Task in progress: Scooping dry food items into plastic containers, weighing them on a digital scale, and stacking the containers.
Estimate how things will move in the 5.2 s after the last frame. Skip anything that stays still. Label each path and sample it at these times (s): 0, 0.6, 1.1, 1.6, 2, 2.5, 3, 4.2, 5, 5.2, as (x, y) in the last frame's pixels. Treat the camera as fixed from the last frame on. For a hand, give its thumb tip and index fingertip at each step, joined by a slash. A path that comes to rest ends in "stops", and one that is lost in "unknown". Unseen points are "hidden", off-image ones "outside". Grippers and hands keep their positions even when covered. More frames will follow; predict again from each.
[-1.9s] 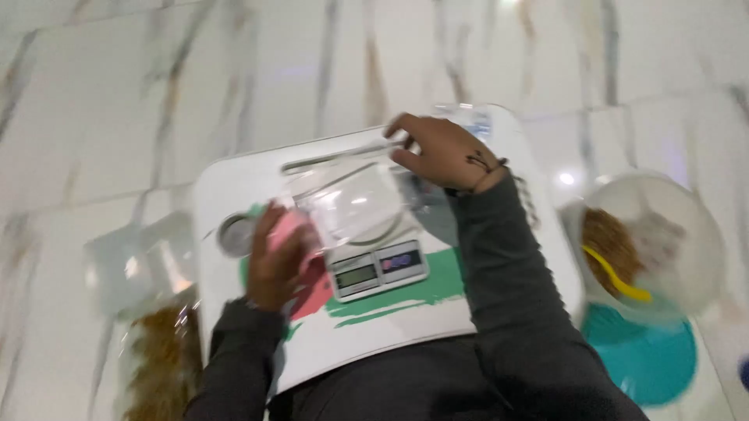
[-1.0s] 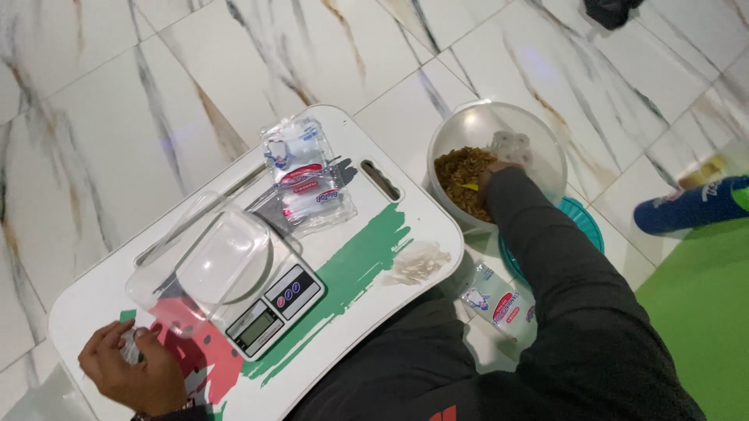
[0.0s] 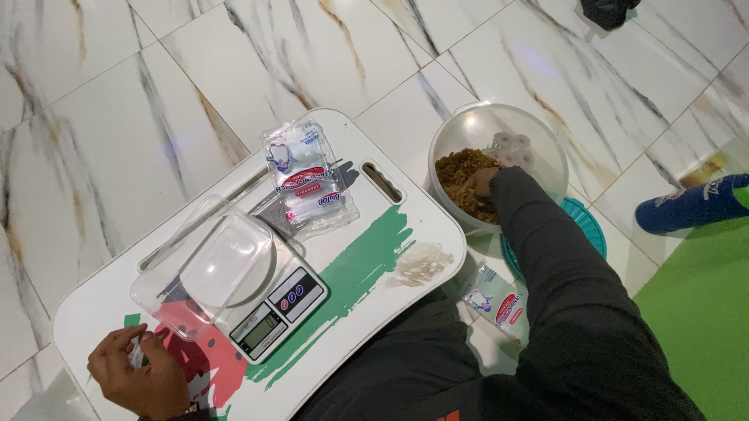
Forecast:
yellow plastic scoop: (477, 199) (473, 182) (468, 177) (442, 164) (250, 235) (146, 306) (171, 279) (463, 158) (456, 193) (459, 180)
left hand: (142, 338)/(142, 334) (143, 337)/(143, 332) (140, 341)/(142, 332) (146, 331)/(144, 330) (145, 339)/(145, 336) (153, 333)/(151, 328) (182, 328)/(173, 314) (169, 329)/(168, 322) (161, 331)/(153, 321) (163, 329)/(155, 321)
right hand: (483, 193)/(466, 190) (499, 175)/(483, 173) (494, 168)/(503, 175) (479, 146)/(480, 147) (332, 175)/(339, 174) (236, 225)/(263, 227) (271, 229)/(278, 210) (488, 160)/(496, 162) (463, 187)/(460, 176) (485, 181)/(494, 180)

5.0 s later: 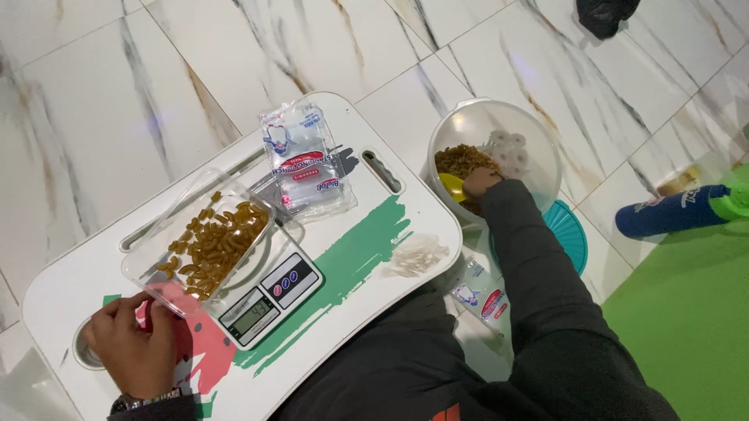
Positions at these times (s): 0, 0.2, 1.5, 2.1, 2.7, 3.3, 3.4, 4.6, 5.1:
yellow plastic scoop: (456, 186) (461, 173) (234, 199) (501, 148) (466, 194) (483, 211) (483, 211) hidden hidden
clear rectangular plastic container: (201, 240) (201, 240) (201, 240) (201, 240) (201, 240) (205, 251) (199, 259) (153, 340) (154, 333)
translucent plastic lid: outside outside outside outside hidden hidden hidden outside (14, 395)
left hand: (157, 307)/(148, 297) (159, 305)/(151, 297) (158, 308)/(158, 302) (159, 307)/(153, 299) (147, 311)/(141, 307) (216, 315)/(166, 289) (216, 319)/(166, 302) (41, 417)/outside (75, 395)/(16, 420)
right hand: (462, 181)/(459, 170) (484, 176)/(493, 176) (267, 173)/(286, 171) (524, 156)/(532, 159) (479, 164)/(481, 160) (255, 231)/(252, 222) (250, 237)/(245, 232) (210, 381)/(202, 368) (213, 375)/(208, 361)

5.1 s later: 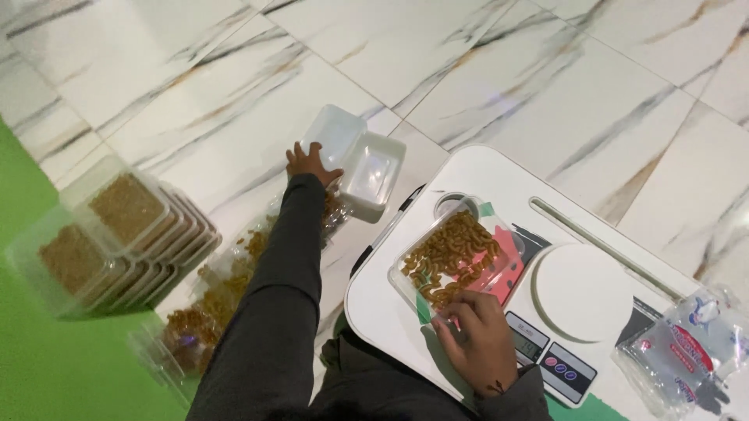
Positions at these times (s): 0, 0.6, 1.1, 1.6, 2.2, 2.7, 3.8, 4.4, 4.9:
clear rectangular plastic container: (452, 255) (461, 259) (452, 269) (452, 281) (442, 288) (455, 292) (455, 266) (364, 187) (229, 162)
translucent plastic lid: (332, 136) (340, 135) (458, 271) (466, 283) (451, 290) (454, 294) (453, 266) (360, 186) (228, 160)
left hand: (339, 174)/(319, 146) (335, 165)/(307, 133) (422, 313)/(409, 247) (432, 334)/(419, 276) (417, 321)/(411, 277) (420, 286)/(428, 246) (442, 323)/(435, 262) (371, 231)/(363, 214) (237, 174)/(241, 172)
right hand: (437, 325)/(447, 315) (440, 328)/(451, 317) (485, 302)/(503, 280) (483, 302)/(495, 270) (485, 306)/(492, 308) (507, 294)/(513, 270) (493, 318)/(529, 261) (486, 314)/(508, 266) (482, 308)/(488, 277)

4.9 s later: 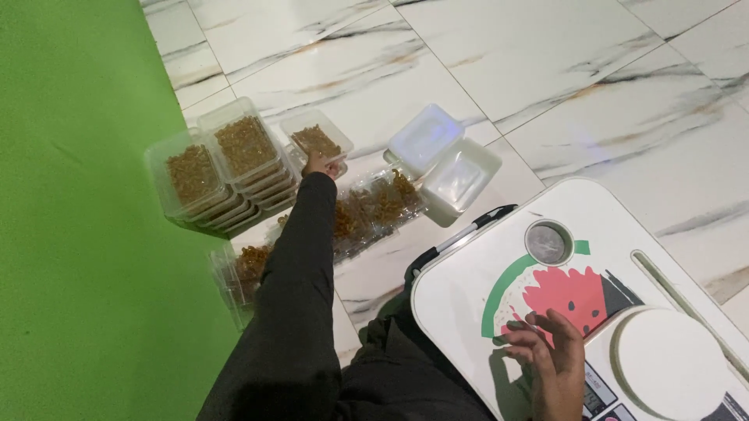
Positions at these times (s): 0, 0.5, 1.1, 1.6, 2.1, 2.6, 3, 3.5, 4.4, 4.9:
clear rectangular plastic container: (316, 139) (313, 149) (313, 158) (315, 164) (310, 171) stops
translucent plastic lid: (316, 137) (313, 147) (313, 155) (315, 162) (309, 168) stops
clear rectangular plastic container: (460, 177) (460, 177) (460, 177) (460, 177) (460, 177) (455, 183) (466, 192) (686, 358) (673, 352) (673, 352)
left hand: (318, 152)/(322, 151) (295, 146)/(317, 143) (344, 171)/(329, 165) (340, 170)/(323, 166) (435, 205)/(443, 192) (440, 209)/(446, 205) (450, 181)/(463, 177) (576, 340)/(596, 340) (555, 261)/(569, 236) (547, 257)/(554, 233)
right hand: (536, 342)/(549, 314) (526, 343)/(535, 314) (525, 349)/(530, 321) (523, 354)/(530, 323) (516, 352)/(520, 320) (510, 356)/(511, 323) (501, 356)/(507, 322) (463, 393)/(457, 372) outside outside

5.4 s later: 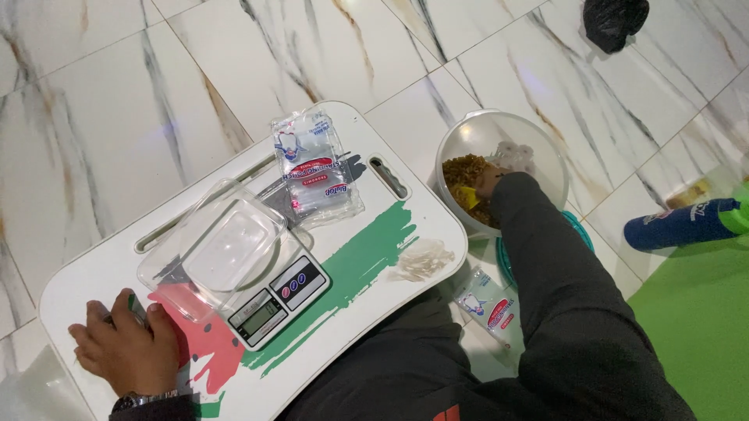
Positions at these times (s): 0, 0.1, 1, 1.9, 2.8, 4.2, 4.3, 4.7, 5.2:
yellow plastic scoop: (468, 196) (467, 192) (475, 171) (238, 235) (300, 145) (467, 203) (467, 198) (464, 190) (469, 172)
right hand: (480, 189)/(496, 172) (481, 187)/(487, 181) (496, 165)/(496, 163) (274, 201)/(288, 194) (352, 132)/(346, 127) (479, 207)/(485, 206) (479, 201)/(486, 200) (479, 189)/(489, 193) (494, 172)/(501, 178)

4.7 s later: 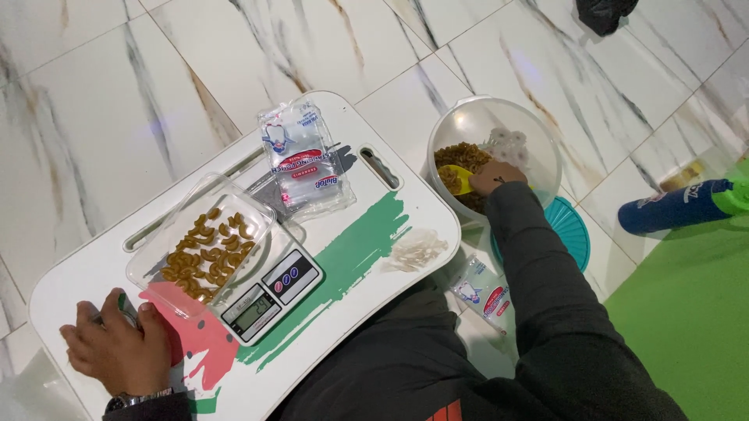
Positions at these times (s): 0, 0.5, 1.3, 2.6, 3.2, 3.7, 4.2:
yellow plastic scoop: (459, 180) (463, 161) (245, 226) (341, 122) (481, 149) (476, 165) (477, 196)
right hand: (474, 179)/(484, 183) (487, 161)/(495, 167) (257, 206)/(275, 195) (370, 124)/(361, 117) (496, 160)/(506, 160) (487, 181)/(487, 171) (486, 172)/(490, 169)

